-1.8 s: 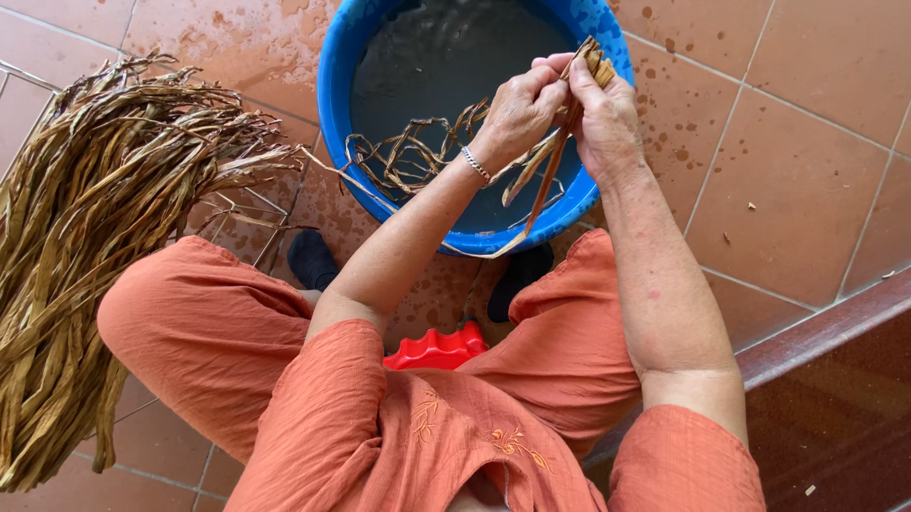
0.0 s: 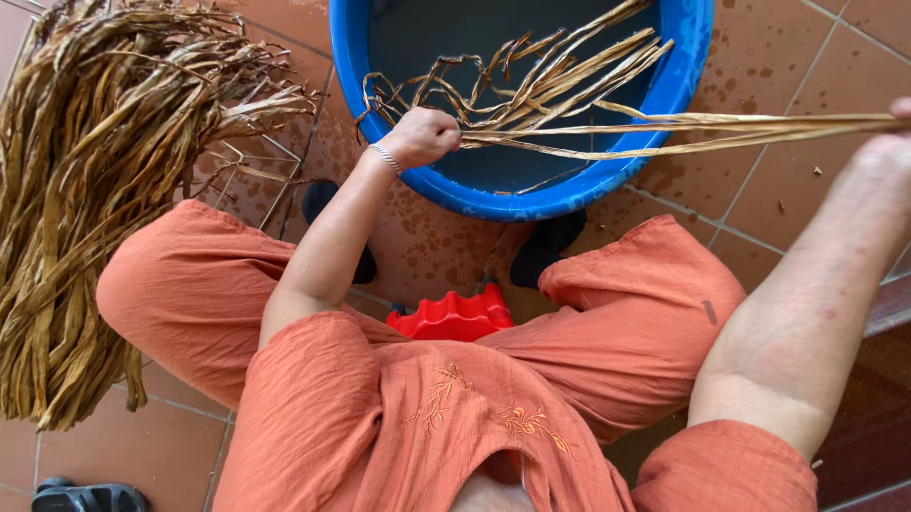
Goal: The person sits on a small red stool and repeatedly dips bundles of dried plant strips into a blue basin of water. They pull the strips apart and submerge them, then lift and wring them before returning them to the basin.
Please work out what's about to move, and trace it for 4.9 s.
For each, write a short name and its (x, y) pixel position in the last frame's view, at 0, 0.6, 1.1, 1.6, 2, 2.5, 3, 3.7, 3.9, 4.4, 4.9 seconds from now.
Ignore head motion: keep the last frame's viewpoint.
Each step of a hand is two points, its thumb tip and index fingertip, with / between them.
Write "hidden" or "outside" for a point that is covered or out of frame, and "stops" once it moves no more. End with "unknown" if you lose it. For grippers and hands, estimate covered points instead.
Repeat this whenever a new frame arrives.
bundle of wet plant strips: (726, 128) (688, 118) (654, 103) (627, 81) (624, 86) (682, 67) (688, 91) (734, 91) (699, 98) (680, 101) (651, 100)
loose tangled plant strips: (534, 88) (526, 87) (533, 102) (510, 158) (510, 158) (510, 158) (510, 158) (510, 158) (510, 158) (545, 74) (547, 94)
left hand: (456, 133)/(458, 142) (555, 67)/(543, 55) (584, 87)/(595, 79) (617, 70)/(630, 53) (634, 37)/(641, 30) (642, 82)/(640, 97) (608, 141)/(598, 158) (466, 148)/(462, 148) (452, 135)/(464, 128) (576, 74)/(581, 57) (569, 93)/(592, 45)

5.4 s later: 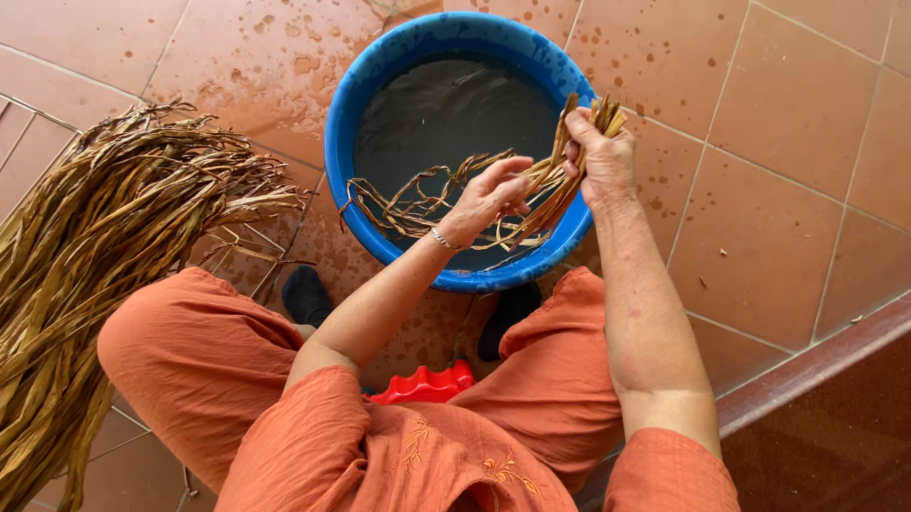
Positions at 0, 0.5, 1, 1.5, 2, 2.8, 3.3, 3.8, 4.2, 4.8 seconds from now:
bundle of wet plant strips: (567, 182) (554, 164) (594, 158) (612, 168) (609, 197) (583, 211) (550, 186) (543, 174) (579, 149) (606, 170)
loose tangled plant strips: (434, 199) (434, 199) (434, 199) (434, 199) (434, 199) (479, 142) (402, 217) stops
left hand: (520, 182)/(531, 165) (549, 126)/(562, 118) (565, 184)/(559, 197) (495, 222)/(489, 232) (416, 218)/(417, 219) (505, 170)/(509, 159) (527, 151)/(537, 143) (543, 128)/(547, 136) (574, 139)/(572, 156) (527, 214)/(521, 226)
right hand: (574, 115)/(577, 113) (570, 101)/(552, 108) (677, 86)/(661, 90) (719, 104)/(709, 107) (680, 124)/(662, 133) (575, 151)/(579, 151) (536, 121)/(541, 124) (557, 106)/(538, 111) (602, 93)/(589, 102) (719, 101)/(702, 102)

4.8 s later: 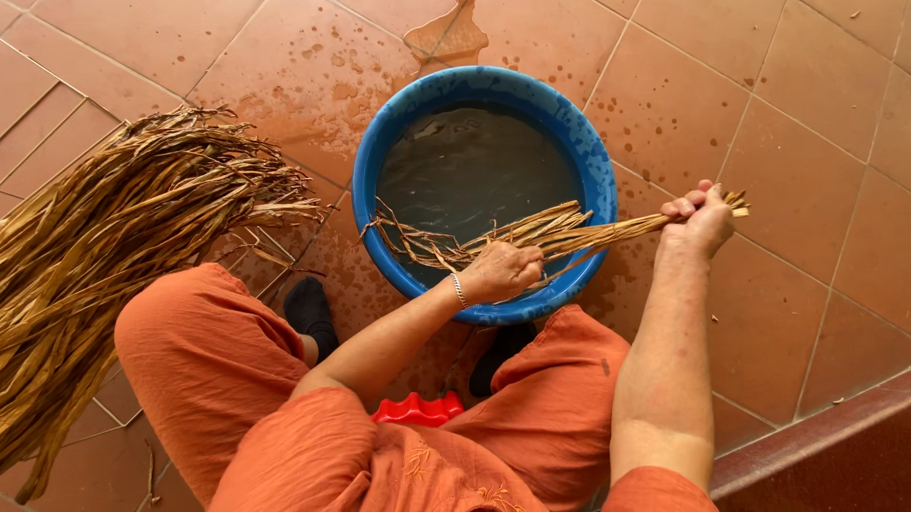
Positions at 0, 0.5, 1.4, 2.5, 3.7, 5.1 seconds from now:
bundle of wet plant strips: (612, 232) (616, 234) (630, 262) (590, 252) (547, 242) (607, 257)
loose tangled plant strips: (484, 239) (484, 239) (484, 239) (516, 232) (489, 274) (489, 274)
left hand: (535, 262)/(527, 273) (487, 258)/(481, 267) (439, 258)/(446, 255) (524, 205)/(529, 199) (533, 215)/(536, 223) (490, 293)/(487, 299)
right hand: (719, 184)/(704, 183) (734, 200)/(724, 195) (682, 219)/(667, 221) (595, 206)/(594, 205) (540, 200)/(541, 198) unknown

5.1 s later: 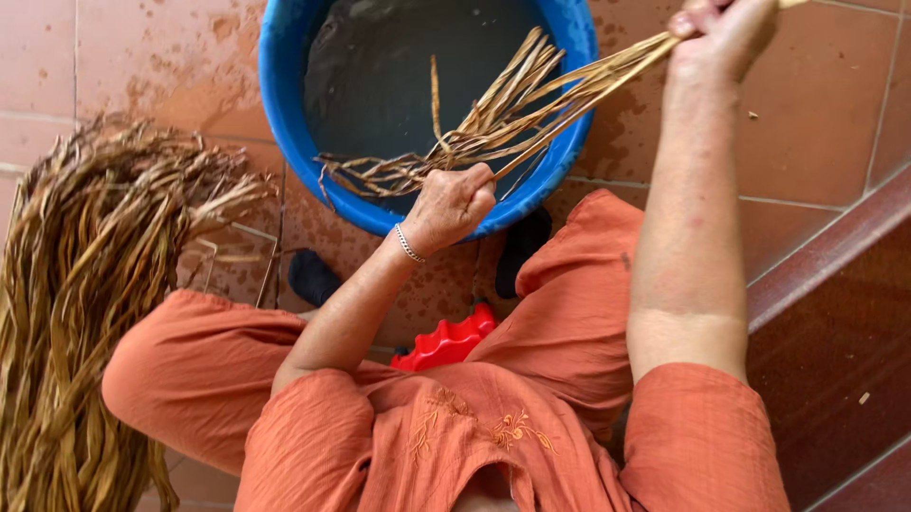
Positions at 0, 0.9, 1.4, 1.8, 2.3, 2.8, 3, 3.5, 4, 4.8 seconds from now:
bundle of wet plant strips: (605, 78) (572, 94) (576, 74) (566, 63) (526, 80) (574, 30) (584, 38) (643, 48) (637, 73) (575, 116)
loose tangled plant strips: (470, 135) (456, 116) (431, 95) (363, 192) (363, 192) (363, 192) (363, 192) (363, 192) (363, 192) (402, 104)
left hand: (479, 182)/(479, 189) (478, 91)/(472, 73) (499, 75)/(510, 53) (516, 82)/(521, 64) (498, 26)/(508, 27) (525, 82)/(532, 93) (520, 111)/(525, 121) (458, 176)/(463, 179) (431, 167)/(434, 125) (493, 121)/(494, 112)

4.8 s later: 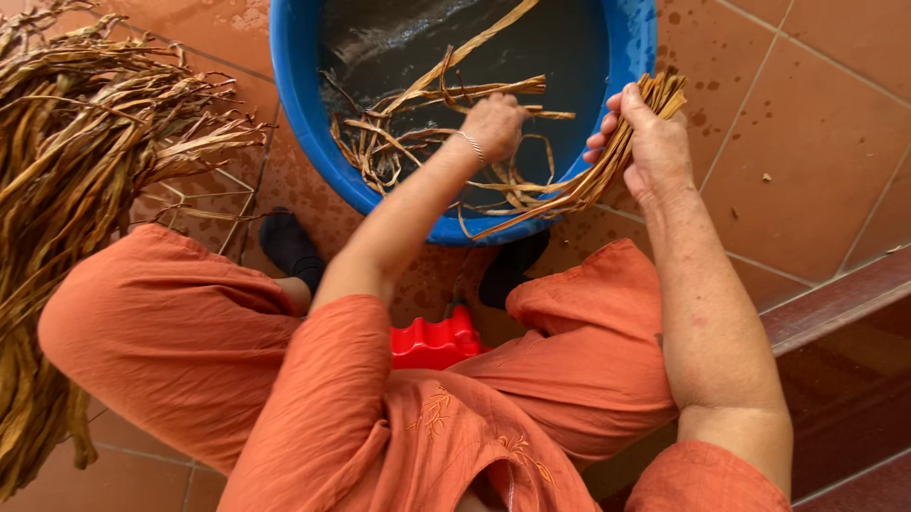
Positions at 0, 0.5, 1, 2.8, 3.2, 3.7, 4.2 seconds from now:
bundle of wet plant strips: (609, 159) (625, 146) (640, 132) (718, 107) (650, 121) (628, 136) (593, 111)
loose tangled plant strips: (441, 114) (462, 103) (458, 129) (458, 129) (475, 107) (480, 107) (420, 187)
left hand: (517, 129)/(519, 119) (550, 111)/(562, 100) (577, 130)/(584, 122) (416, 169)/(421, 162) (471, 118)/(466, 112) (482, 68)/(481, 59) (594, 43)/(597, 33)
right hand: (630, 83)/(614, 104) (638, 73)/(627, 75) (672, 32)/(664, 30) (889, 42)/(864, 57) (734, 21)/(707, 31) (629, 48)/(621, 61) (620, 14)/(607, 8)

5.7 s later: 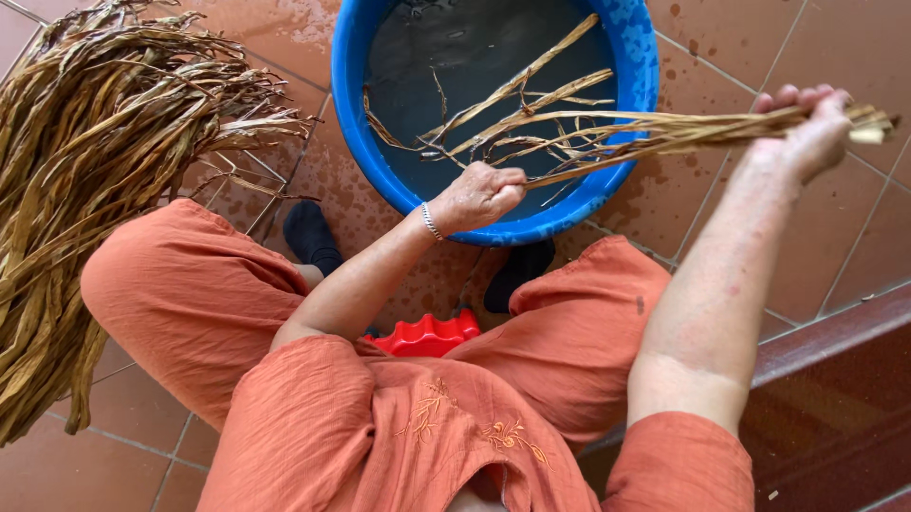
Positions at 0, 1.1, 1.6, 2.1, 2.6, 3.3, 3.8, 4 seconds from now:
bundle of wet plant strips: (690, 132) (678, 165) (654, 154) (659, 163) (645, 154) (604, 132) (577, 114) (566, 116)
loose tangled plant strips: (498, 114) (498, 114) (498, 114) (495, 98) (506, 97) (515, 101) (425, 133) (425, 133)
left hand: (518, 191)/(512, 199) (460, 158)/(450, 166) (482, 142)/(485, 136) (455, 149)/(443, 142) (507, 147)/(513, 127) (539, 166)/(552, 158) (542, 69)/(551, 63) (555, 59)/(561, 61)
right hand: (847, 99)/(828, 99) (881, 130)/(870, 147) (713, 84)/(694, 91) (682, 89)/(685, 90) (644, 90)/(637, 99) (616, 63)/(606, 64) (553, 57)/(558, 56) (563, 39)/(553, 30)

